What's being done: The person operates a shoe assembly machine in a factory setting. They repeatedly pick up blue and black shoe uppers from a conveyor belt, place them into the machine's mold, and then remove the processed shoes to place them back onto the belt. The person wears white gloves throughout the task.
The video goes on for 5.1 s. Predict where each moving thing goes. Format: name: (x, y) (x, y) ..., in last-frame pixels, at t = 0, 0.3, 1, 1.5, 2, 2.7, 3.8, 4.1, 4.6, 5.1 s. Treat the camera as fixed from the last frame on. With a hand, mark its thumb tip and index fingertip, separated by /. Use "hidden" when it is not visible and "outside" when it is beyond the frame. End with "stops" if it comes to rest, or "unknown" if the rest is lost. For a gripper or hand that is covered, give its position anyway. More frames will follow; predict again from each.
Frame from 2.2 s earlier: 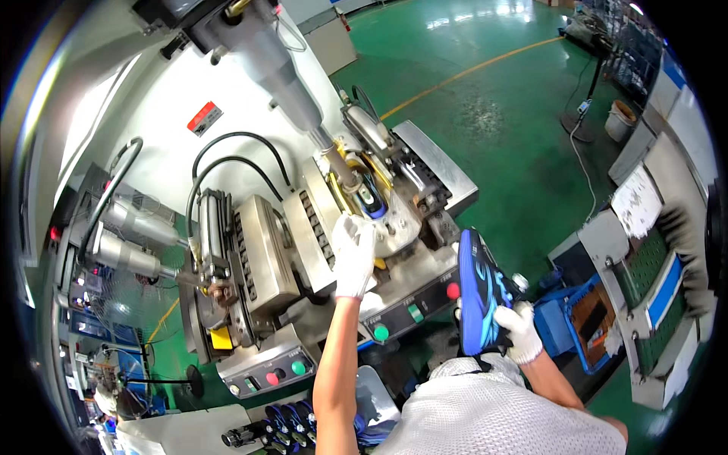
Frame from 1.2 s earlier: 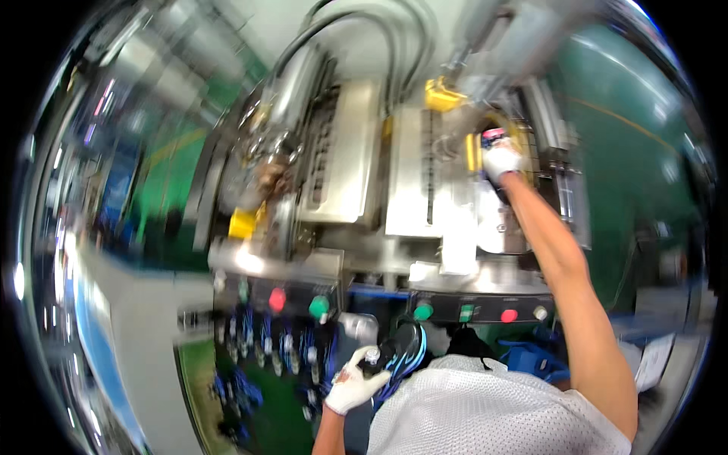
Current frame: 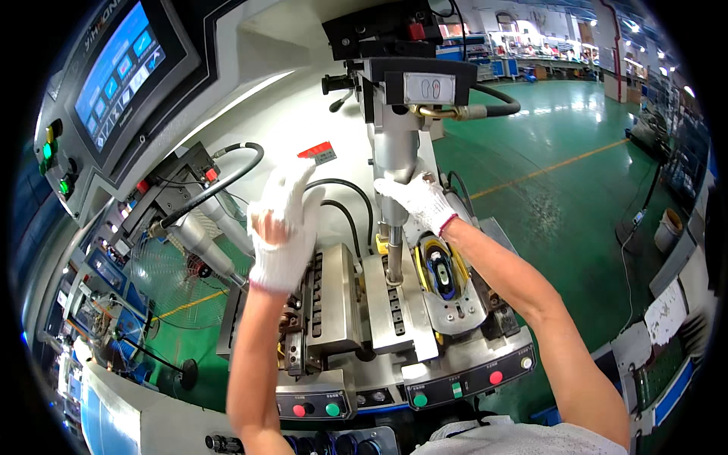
black and blue shoe: hidden hidden outside outside outside (552, 448) hidden hidden hidden hidden
black and blue shoe: hidden hidden outside outside outside (507, 452) hidden hidden hidden hidden
left hand: (318, 196)/(309, 174) (320, 99)/(320, 86) (275, 212)/(277, 181) outside outside outside/(459, 452) (486, 446)/(480, 442) outside outside outside
right hand: (379, 182)/(397, 178) (368, 189)/(377, 190) (376, 208)/(387, 193) (423, 415)/(407, 386) outside/(390, 449) outside/(565, 440) (568, 414)/(565, 400) (493, 426)/(496, 413) (443, 452)/(448, 438) outside

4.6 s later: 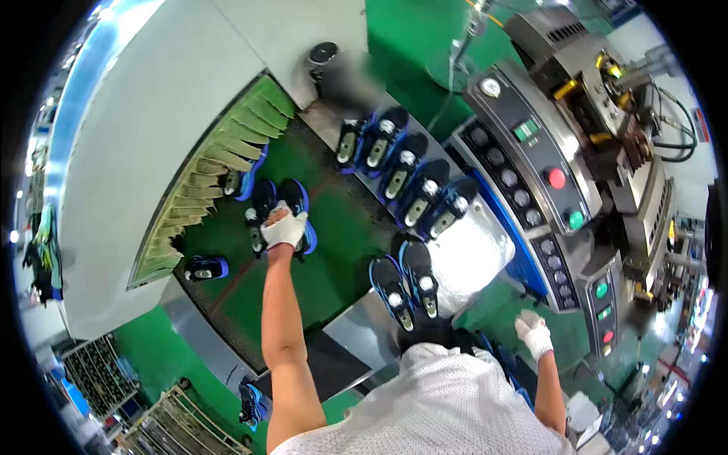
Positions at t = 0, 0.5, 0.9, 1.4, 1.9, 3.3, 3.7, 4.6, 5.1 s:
black and blue shoe: (297, 216) (471, 302) (634, 261) (635, 262) (583, 84) hidden hidden hidden hidden
black and blue shoe: hidden (592, 94) (592, 94) (577, 89) (507, 141) (371, 315) stops
black and blue shoe: (206, 268) (206, 268) (206, 268) (206, 268) (206, 268) (206, 268) (218, 284) (597, 344) (631, 358)
left hand: (302, 218)/(282, 208) (459, 280)/(457, 242) (599, 132)/(602, 110) (584, 80)/(576, 61) (485, 148)/(476, 121) (217, 283)/(196, 288) (212, 287)/(208, 285) (601, 295)/(625, 272) (643, 287)/(651, 263)
right hand: (515, 319)/(521, 310) (512, 288)/(472, 287) (642, 290)/(623, 251) (646, 287)/(627, 259) (593, 87)/(592, 85) (468, 264)/(477, 241) (426, 290)/(443, 268) (586, 363)/(581, 338) (617, 371)/(619, 355)

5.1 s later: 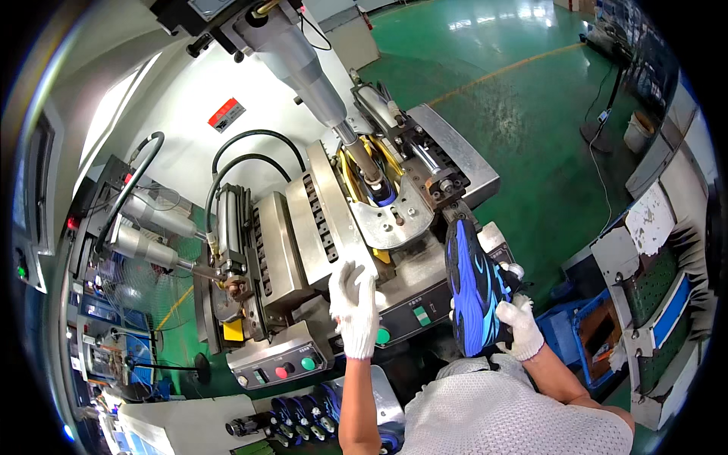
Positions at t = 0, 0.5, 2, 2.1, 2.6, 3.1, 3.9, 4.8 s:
black and blue shoe: (373, 176) (373, 176) (347, 396) (353, 399) (357, 403) (355, 401) (652, 372) hidden
black and blue shoe: (475, 287) (475, 276) (399, 167) (392, 166) hidden hidden hidden hidden
black and blue shoe: (329, 403) (329, 403) (329, 403) (329, 403) (329, 403) (330, 400) (618, 323) hidden
left hand: (370, 277)/(347, 260) (372, 208)/(353, 202) (372, 402)/(358, 407) (376, 398)/(363, 408) (358, 410)/(337, 413) (345, 403)/(329, 402) (607, 346)/(600, 313) (428, 373)/(420, 366)
right hand: (497, 306)/(479, 294) (488, 296)/(488, 308) (385, 179)/(397, 174) (384, 181)/(395, 172) (401, 345)/(374, 321) (366, 401)/(373, 387) (641, 379)/(651, 372) (532, 339)/(531, 325)

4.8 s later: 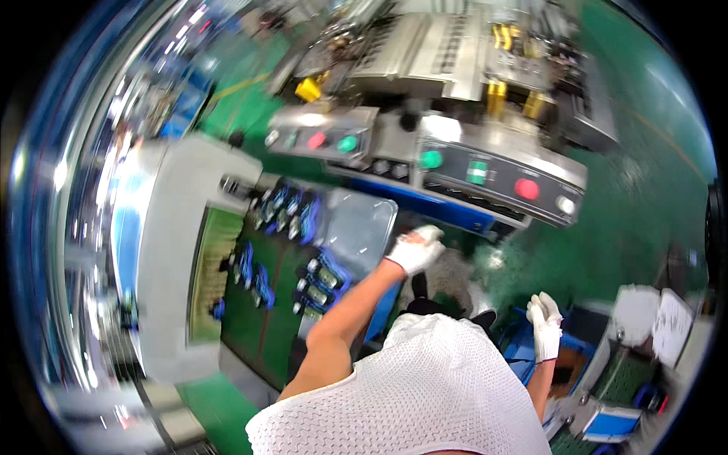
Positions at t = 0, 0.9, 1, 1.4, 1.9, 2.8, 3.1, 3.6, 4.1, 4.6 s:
black and blue shoe: hidden hidden hidden (314, 41) (314, 41) (338, 55) (266, 84) (304, 261) (289, 357) (307, 335)
black and blue shoe: (262, 286) (267, 291) (262, 276) (304, 221) (400, 100) (425, 128) (342, 69) (380, 73) hidden hidden
left hand: (434, 249)/(431, 239) (268, 290)/(257, 291) (261, 282)/(252, 280) (276, 239)/(263, 218) (314, 138)/(299, 120) (338, 53)/(326, 47) (275, 105)/(262, 101) (317, 278)/(306, 281) (298, 358)/(293, 364) (279, 324)/(274, 325)
right hand: (534, 305)/(540, 294) (411, 257)/(418, 244) (366, 250)/(375, 242) (319, 214)/(315, 218) (416, 112)/(403, 108) (427, 146)/(435, 146) (350, 64)/(356, 68) (376, 74)/(380, 69) (332, 93)/(333, 75) (399, 174)/(386, 137)

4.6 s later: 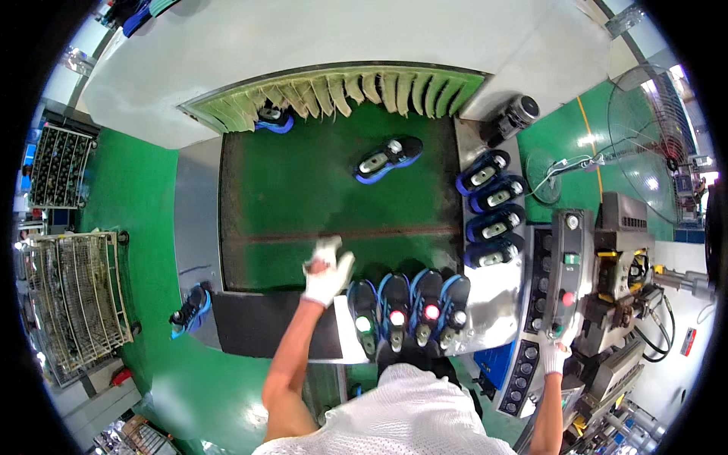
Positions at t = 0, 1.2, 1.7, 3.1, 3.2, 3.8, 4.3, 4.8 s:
black and blue shoe: hidden hidden (601, 447) (513, 359) (494, 338) (491, 309) (489, 308) (494, 419)
black and blue shoe: (389, 159) (454, 292) (543, 438) (588, 383) (591, 382) (602, 401) hidden hidden
black and blue shoe: (453, 309) (453, 309) (453, 309) (453, 309) (453, 309) (453, 309) (451, 293) (497, 392)
left hand: (350, 256)/(338, 240) (446, 305)/(447, 297) (590, 420)/(608, 413) (496, 355)/(488, 325) (481, 333)/(466, 306) (476, 337)/(468, 315) (450, 319)/(444, 293) (480, 405)/(501, 378)
right hand: (541, 337)/(571, 321) (453, 342)/(480, 321) (531, 454)/(536, 436) (588, 378)/(584, 380) (589, 377)/(585, 379) (523, 371)/(549, 362) (469, 319)/(483, 318) (481, 417)/(464, 414)

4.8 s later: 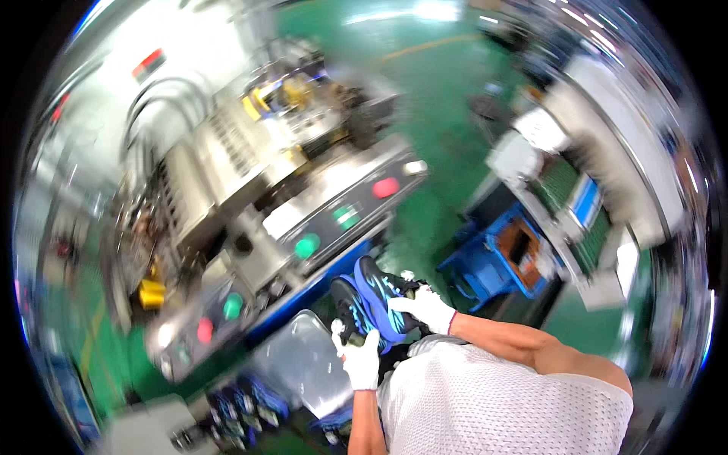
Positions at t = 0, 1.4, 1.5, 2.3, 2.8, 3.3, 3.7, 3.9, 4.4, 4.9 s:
black and blue shoe: hidden hidden hidden hidden hidden (142, 229) (142, 229) (142, 229) (144, 235) (199, 377)
black and blue shoe: outside outside outside outside (256, 386) (242, 229) (222, 230) (235, 229) (282, 239) (148, 251)
left hand: (379, 336)/(340, 327) (272, 418)/(268, 417) (269, 437)/(264, 436) outside (249, 403)/(227, 393) (187, 316)/(167, 307) (153, 269)/(147, 254) (162, 254)/(154, 239) (149, 232)/(139, 224) (232, 385)/(210, 384)
right hand: (394, 306)/(409, 299) (407, 307)/(406, 313) (401, 306)/(401, 312) (333, 360)/(330, 345) (269, 367)/(261, 369) (278, 232)/(250, 237) (248, 226)/(229, 241) (261, 229)/(248, 238) (301, 246)/(302, 246) (147, 243)/(150, 238)

